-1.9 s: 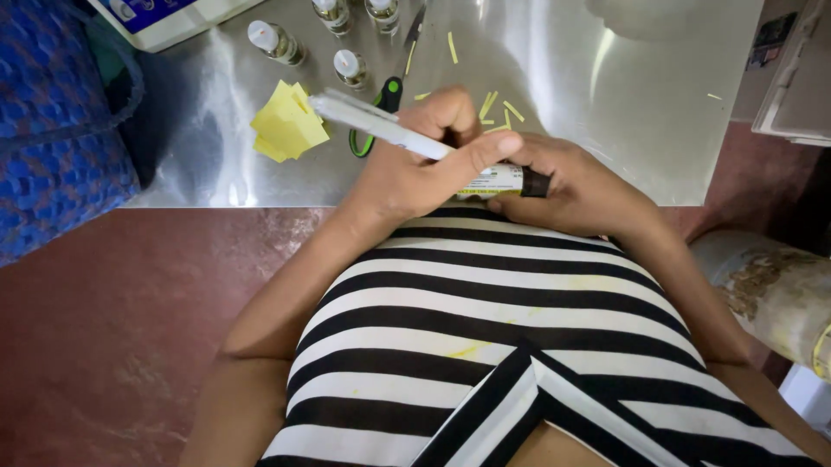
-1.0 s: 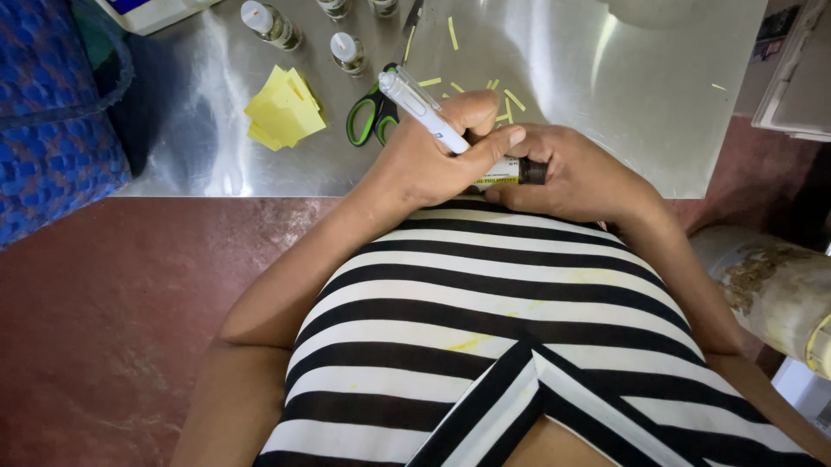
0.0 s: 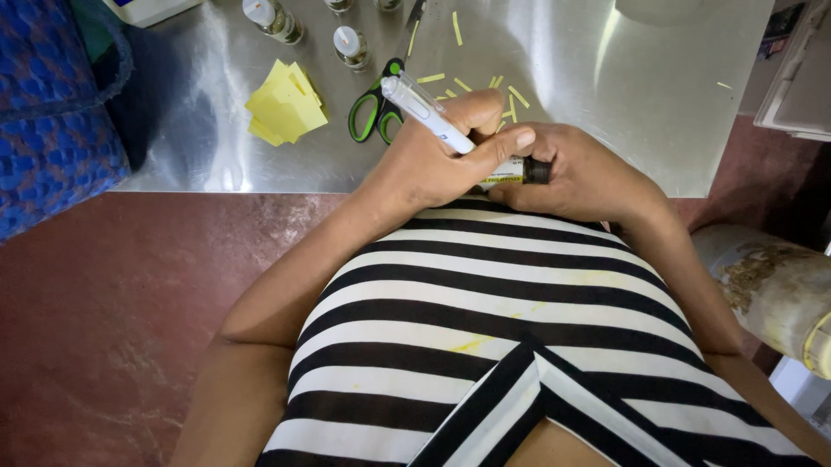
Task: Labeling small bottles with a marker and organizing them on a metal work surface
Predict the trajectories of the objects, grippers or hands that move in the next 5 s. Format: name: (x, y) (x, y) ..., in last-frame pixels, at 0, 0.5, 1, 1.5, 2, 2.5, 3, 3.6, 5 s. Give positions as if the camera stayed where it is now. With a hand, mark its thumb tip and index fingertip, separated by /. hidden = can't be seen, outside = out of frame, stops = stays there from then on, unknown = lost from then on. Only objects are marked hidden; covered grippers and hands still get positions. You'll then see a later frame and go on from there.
left hand: (523, 131)/(477, 147) (526, 139)/(479, 151) (530, 138)/(467, 146) (534, 143)/(475, 145) (535, 140)/(474, 143) (538, 143)/(472, 145) (520, 129)/(464, 141) (518, 133)/(466, 146) (532, 136)/(472, 141)

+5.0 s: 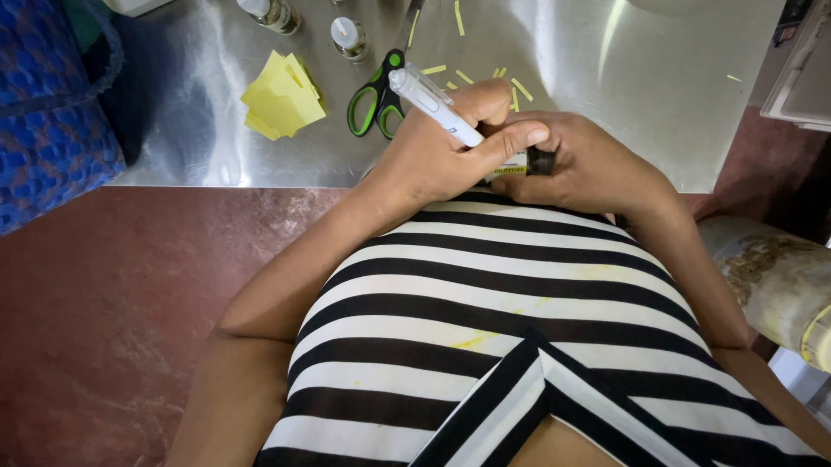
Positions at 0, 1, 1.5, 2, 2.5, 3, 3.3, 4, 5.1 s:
white marker pen: (440, 110) (414, 99) (323, 114) (296, 122) (296, 105) (296, 109) (352, 98) (414, 116) (431, 119)
small labeled glass bottle: (512, 163) (507, 159) outside outside outside outside hidden hidden hidden
small labeled glass bottle: hidden hidden hidden outside outside outside (527, 123) (518, 164) (516, 168)
left hand: (536, 131)/(474, 136) (525, 110)/(470, 130) (417, 89)/(375, 123) (379, 86)/(350, 124) (386, 71)/(351, 110) (391, 72)/(354, 111) (459, 71)/(423, 90) (525, 130)/(474, 144) (519, 128)/(473, 145)
right hand: (494, 183)/(476, 159) (493, 183)/(475, 155) outside outside outside outside (541, 145)/(523, 105) (496, 186)/(481, 150) (493, 186)/(482, 162)

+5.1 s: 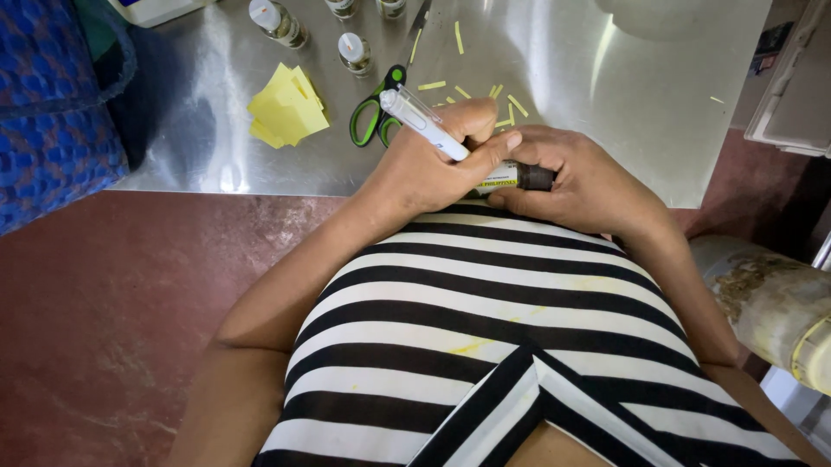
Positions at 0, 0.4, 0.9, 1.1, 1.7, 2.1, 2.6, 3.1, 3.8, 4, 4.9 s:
left hand: (514, 139)/(470, 153) (517, 139)/(472, 156) (523, 140)/(473, 155) (523, 142)/(475, 154) (525, 145)/(475, 156) (526, 146)/(475, 157) (530, 151)/(476, 158) (528, 151)/(474, 157) (508, 134)/(456, 149) (510, 134)/(456, 150) (518, 139)/(462, 150)

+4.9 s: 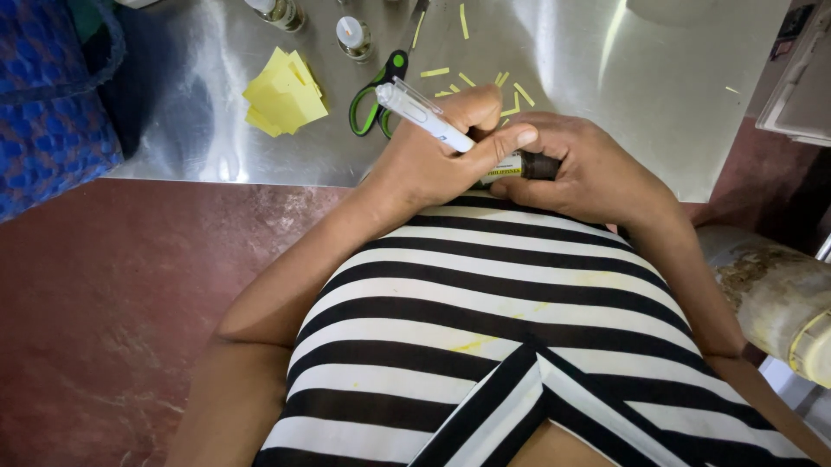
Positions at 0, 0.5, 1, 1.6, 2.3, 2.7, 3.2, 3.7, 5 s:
white marker pen: (431, 119) (432, 119) (434, 120) (433, 121) (348, 120) (334, 128) (349, 115) (380, 106) (421, 118)
small labeled glass bottle: (513, 165) (514, 165) (513, 166) (513, 166) outside outside outside outside hidden
small labeled glass bottle: hidden hidden hidden hidden outside outside outside (519, 136) (507, 164)
left hand: (525, 131)/(466, 142) (532, 137)/(471, 145) (532, 138)/(472, 145) (533, 139)/(475, 144) (441, 100)/(398, 129) (419, 102)/(382, 134) (444, 95)/(402, 126) (491, 95)/(443, 109) (517, 131)/(470, 149)
right hand: (492, 188)/(480, 158) (491, 185)/(483, 163) (492, 187)/(483, 166) (492, 185)/(482, 164) (519, 9)/outside outside outside (519, 162)/(511, 103) (490, 185)/(483, 157)

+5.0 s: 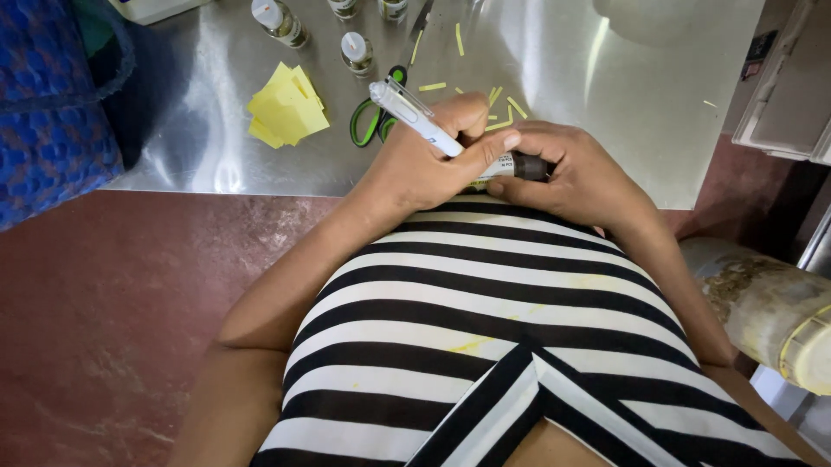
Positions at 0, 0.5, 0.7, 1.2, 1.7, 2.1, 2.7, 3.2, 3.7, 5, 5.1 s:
left hand: (513, 134)/(468, 151) (509, 133)/(465, 151) (507, 133)/(466, 153) (509, 139)/(469, 153) (514, 136)/(475, 151) (519, 140)/(474, 151) (524, 143)/(474, 152) (526, 147)/(474, 151) (507, 133)/(458, 149) (521, 140)/(461, 150) (521, 140)/(463, 150)

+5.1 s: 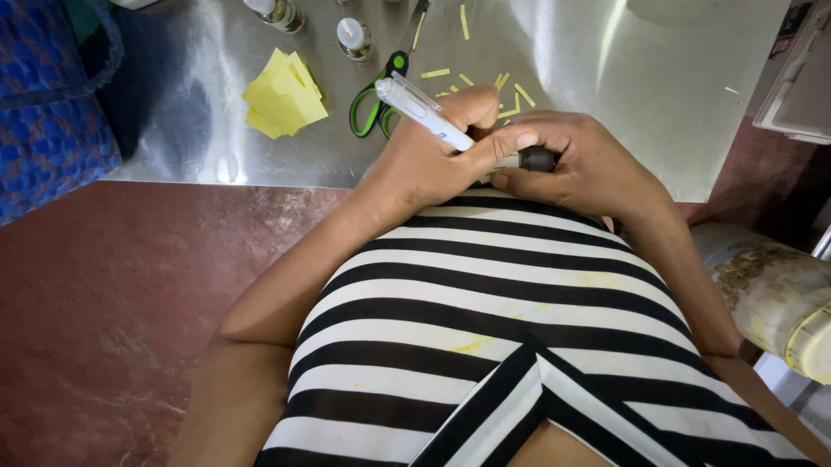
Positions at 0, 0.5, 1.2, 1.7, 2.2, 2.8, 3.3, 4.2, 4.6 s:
white marker pen: (430, 118) (434, 120) (377, 93) (337, 91) (345, 109) (371, 167) (422, 167) (469, 112) (462, 115)
small labeled glass bottle: (510, 160) (510, 160) (499, 152) (500, 145) (524, 122) outside outside stops
left hand: (527, 134)/(464, 143) (530, 137)/(466, 142) (478, 80)/(441, 106) (397, 45)/(404, 79) (420, 69)/(409, 93) (433, 137)/(407, 158) (430, 175)/(410, 168) (458, 129)/(445, 121) (442, 131)/(430, 119)
right hand: (495, 178)/(488, 163) (495, 175)/(490, 167) (502, 180)/(483, 134) (505, 168)/(487, 124) (555, 110)/(524, 115) outside outside (572, 128)/(575, 125) (580, 113)/(580, 108)

